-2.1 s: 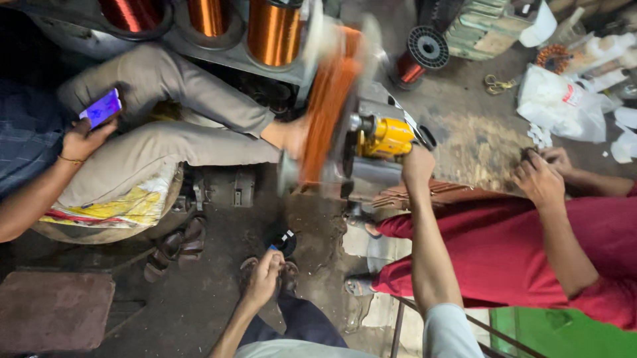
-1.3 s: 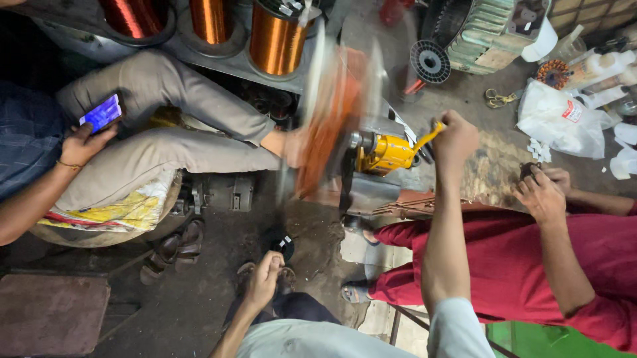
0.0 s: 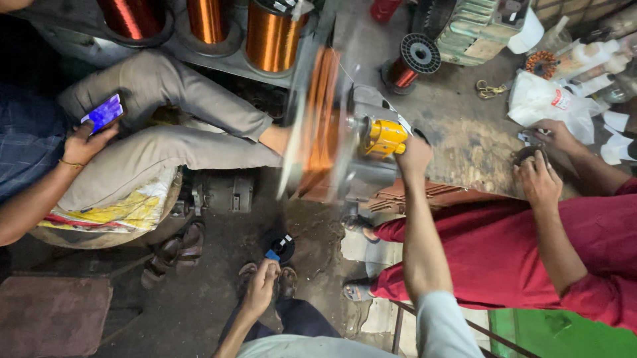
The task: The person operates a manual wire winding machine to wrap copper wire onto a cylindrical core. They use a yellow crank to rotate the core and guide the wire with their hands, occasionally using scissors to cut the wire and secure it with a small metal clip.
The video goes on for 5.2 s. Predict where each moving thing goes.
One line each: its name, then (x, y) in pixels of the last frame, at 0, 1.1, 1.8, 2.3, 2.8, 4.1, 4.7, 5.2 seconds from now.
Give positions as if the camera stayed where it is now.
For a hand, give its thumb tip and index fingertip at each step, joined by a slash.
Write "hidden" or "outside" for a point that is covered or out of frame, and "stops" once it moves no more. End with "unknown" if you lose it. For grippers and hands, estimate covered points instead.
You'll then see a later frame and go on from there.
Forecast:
yellow crank handle: (402, 148) (399, 152) (416, 127) (407, 172) (416, 126) (403, 150) (421, 169) (410, 131)
right hand: (399, 142)/(402, 141) (401, 164)/(403, 166) (420, 119)/(424, 120) (417, 174)/(418, 183) (423, 115)/(424, 116) (403, 139)/(406, 138) (447, 154)/(445, 172) (414, 124)/(416, 125)

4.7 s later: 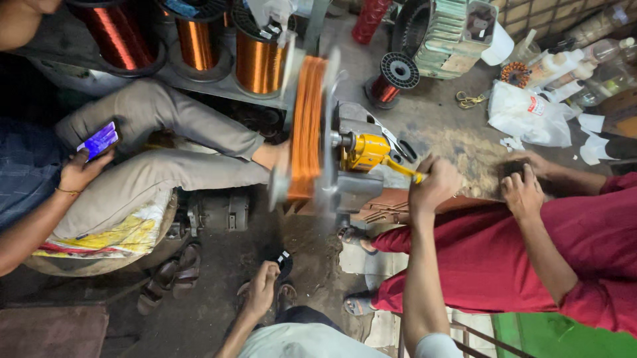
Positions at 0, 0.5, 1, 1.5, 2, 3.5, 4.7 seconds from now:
winding frame with copper wire coil: (310, 129) (310, 135) (316, 124) (306, 140) (312, 142) (301, 159) (312, 132)
yellow crank handle: (404, 171) (393, 136) (394, 177) (403, 138) (382, 165) (385, 162) (388, 171)
left hand: (272, 268)/(276, 272) (272, 269)/(275, 274) (272, 273)/(276, 276) (268, 262)/(273, 266) (268, 265)/(272, 270) (265, 255)/(269, 259) (273, 263)/(276, 266)
right hand: (428, 155)/(427, 173) (397, 129)/(399, 130) (404, 183)/(406, 190) (415, 116)/(418, 124) (384, 170)/(384, 172) (384, 142)/(385, 124) (359, 224)/(362, 205)

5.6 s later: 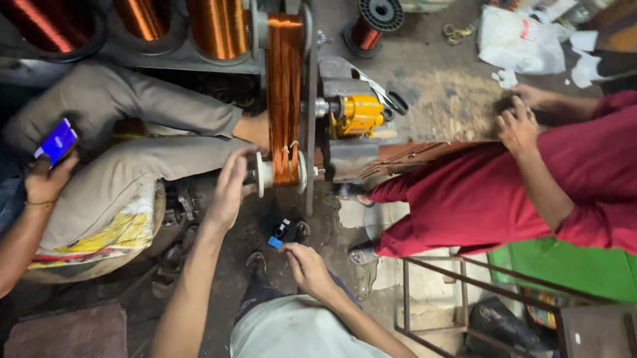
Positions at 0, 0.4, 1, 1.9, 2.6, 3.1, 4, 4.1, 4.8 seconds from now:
winding frame with copper wire coil: (288, 102) (277, 104) (266, 111) (278, 112) (278, 100) (276, 102) (271, 92) (272, 90) (275, 87)
white tying string: hidden hidden (318, 67) (337, 6) (302, 63) (301, 64) (308, 76) (308, 75) (267, 124)
left hand: (246, 169)/(253, 161) (269, 161)/(265, 157) (255, 166)/(250, 166) (276, 143)/(269, 129) (276, 149)/(272, 130) (265, 141)/(265, 133) (268, 141)/(267, 126) (272, 136)/(271, 119) (261, 138)/(256, 127)
right hand: (288, 254)/(282, 250) (314, 253)/(305, 242) (354, 121)/(347, 118) (356, 65)/(356, 61) (277, 123)/(274, 112) (280, 129)/(275, 116) (284, 133)/(282, 120) (284, 132)/(279, 117) (281, 138)/(275, 124)

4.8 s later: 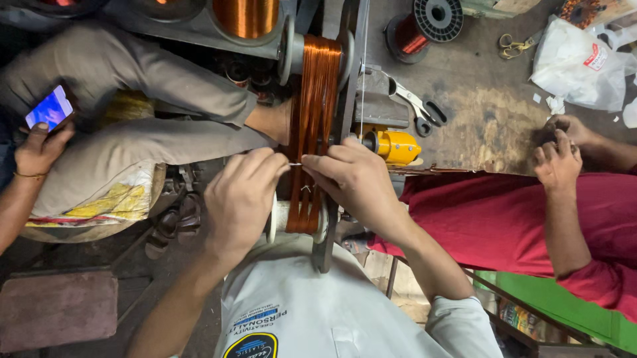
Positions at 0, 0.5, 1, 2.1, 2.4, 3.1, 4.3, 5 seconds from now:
white tying string: (297, 164) (301, 165) (298, 173) (312, 169) (312, 176) (319, 180) (308, 178) (314, 173)
left hand: (285, 171)/(281, 157) (282, 163)/(278, 160) (293, 178)/(288, 170) (305, 175)/(301, 164) (304, 174)/(300, 164) (302, 190)/(306, 175) (299, 181)/(298, 163) (306, 177)/(301, 162)
right hand: (309, 175)/(306, 160) (320, 179)/(317, 163) (307, 180)/(298, 161) (320, 176)/(321, 163) (320, 183)/(317, 169) (321, 188)/(321, 178) (319, 187)/(320, 172) (322, 181)/(323, 168)

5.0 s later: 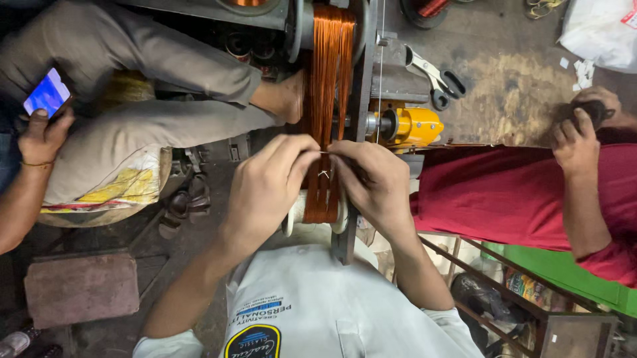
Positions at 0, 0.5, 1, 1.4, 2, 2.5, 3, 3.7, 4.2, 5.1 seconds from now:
winding frame with copper wire coil: (329, 114) (326, 98) (329, 94) (328, 100) (332, 100) (329, 95) (318, 107) (318, 100) stops
large black-handled scissors: (434, 77) (434, 77) (434, 77) (434, 77) (434, 77) (429, 66) (452, 122) (338, 267) (294, 217) (487, 103)
white tying string: (324, 152) (315, 154) (317, 154) (320, 161) (314, 164) (342, 142) (323, 152) (317, 154) (324, 147) (494, 43)
left hand: (317, 156)/(310, 141) (299, 153)/(297, 136) (311, 154)/(302, 138) (314, 154)/(304, 134) (297, 169)/(301, 148) (296, 179)/(293, 170) (279, 186)/(273, 178) (276, 191)/(273, 181) (278, 194)/(274, 182) (464, 132)/(464, 120)
right hand: (334, 160)/(335, 146) (331, 172)/(321, 148) (328, 180)/(323, 159) (336, 185)/(331, 167) (321, 175)/(305, 154) (446, 84)/(450, 66) (453, 128)/(452, 120) (371, 315)/(335, 301) (298, 271)/(278, 241) (461, 136)/(482, 121)

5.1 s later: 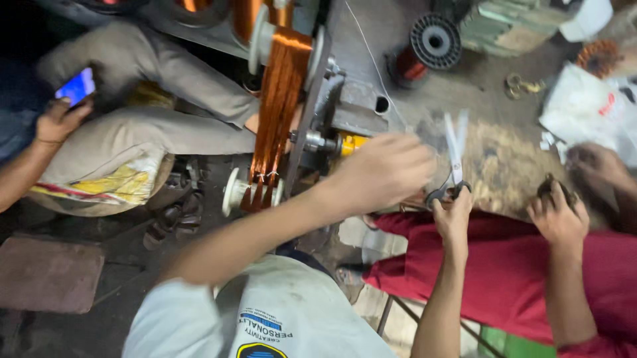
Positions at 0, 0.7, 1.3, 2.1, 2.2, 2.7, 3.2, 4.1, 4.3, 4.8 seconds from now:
winding frame with copper wire coil: (281, 119) (289, 137) (292, 188) (298, 141) (271, 143) (229, 176) (259, 183) (311, 132) (319, 127) (306, 150)
large black-handled scissors: (455, 171) (430, 132) stops
white tying string: (388, 94) hidden hidden hidden hidden (77, 71) stops
left hand: (403, 178)/(403, 167) (319, 196)/(239, 151) (342, 225)/(243, 205) (270, 190)/(243, 166) (210, 187)/(207, 165) (287, 269)/(238, 207) (296, 236)/(242, 217) (253, 268)/(265, 259) (241, 257)/(251, 255) (251, 237)/(258, 238)
right hand: (433, 199)/(452, 187) (400, 25)/(313, 37) (330, 128)/(266, 157) (389, 46)/(359, 45) (385, 121)/(377, 102) (234, 194)/(216, 204) (198, 191)/(207, 210) (282, 229)/(325, 201) (294, 225)/(327, 197) (341, 252)/(335, 205)

